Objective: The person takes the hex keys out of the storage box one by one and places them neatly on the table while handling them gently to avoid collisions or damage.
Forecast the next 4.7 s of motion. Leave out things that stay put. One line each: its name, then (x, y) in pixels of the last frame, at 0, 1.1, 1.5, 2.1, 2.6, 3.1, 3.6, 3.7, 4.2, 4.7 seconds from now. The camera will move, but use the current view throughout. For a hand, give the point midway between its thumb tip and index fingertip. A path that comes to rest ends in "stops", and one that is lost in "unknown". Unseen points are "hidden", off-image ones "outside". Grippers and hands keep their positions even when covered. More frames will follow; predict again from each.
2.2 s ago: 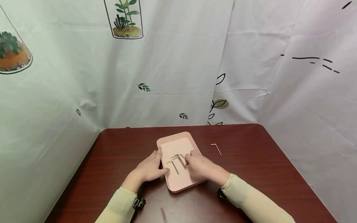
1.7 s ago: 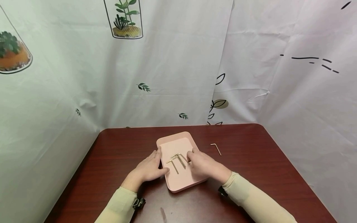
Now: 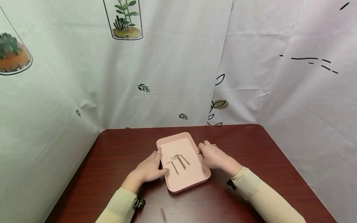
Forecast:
metal L-shaped hex key: (200, 154) (208, 150) (213, 148) (217, 147) (219, 145) stops
right hand: (200, 158) (209, 155) (212, 153) (217, 150) (221, 149) stops

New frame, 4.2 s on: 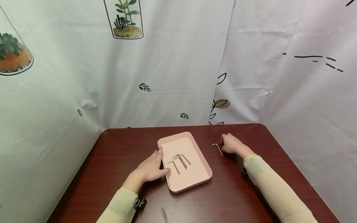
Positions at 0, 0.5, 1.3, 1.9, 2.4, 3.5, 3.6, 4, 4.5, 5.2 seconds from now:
right hand: (223, 146) (223, 146) (223, 146) (223, 147) (223, 147) (222, 146) (221, 146) (220, 145) (216, 144) (210, 142)

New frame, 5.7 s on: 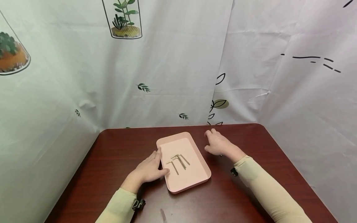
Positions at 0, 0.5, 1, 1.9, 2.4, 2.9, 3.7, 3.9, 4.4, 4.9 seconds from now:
right hand: (205, 143) (200, 144) (196, 145) (188, 149) (184, 152) (182, 153) (181, 156) (182, 157) stops

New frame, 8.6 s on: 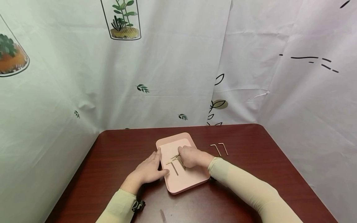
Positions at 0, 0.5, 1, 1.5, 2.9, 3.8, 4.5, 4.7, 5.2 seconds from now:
metal L-shaped hex key: (181, 157) (181, 157) (183, 156) (183, 154) (188, 149) (191, 147) (197, 145) (198, 145) (203, 144)
right hand: (179, 159) (180, 159) (183, 159) (183, 157) (189, 151) (191, 150) (197, 148) (199, 148) (204, 148)

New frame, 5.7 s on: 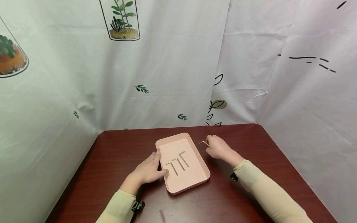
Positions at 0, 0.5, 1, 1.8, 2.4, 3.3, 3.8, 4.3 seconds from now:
metal L-shaped hex key: (206, 144) (209, 144) (213, 144) (221, 143) (226, 143) (231, 144) stops
right hand: (208, 147) (210, 148) (214, 147) (221, 147) (227, 148) (234, 150) stops

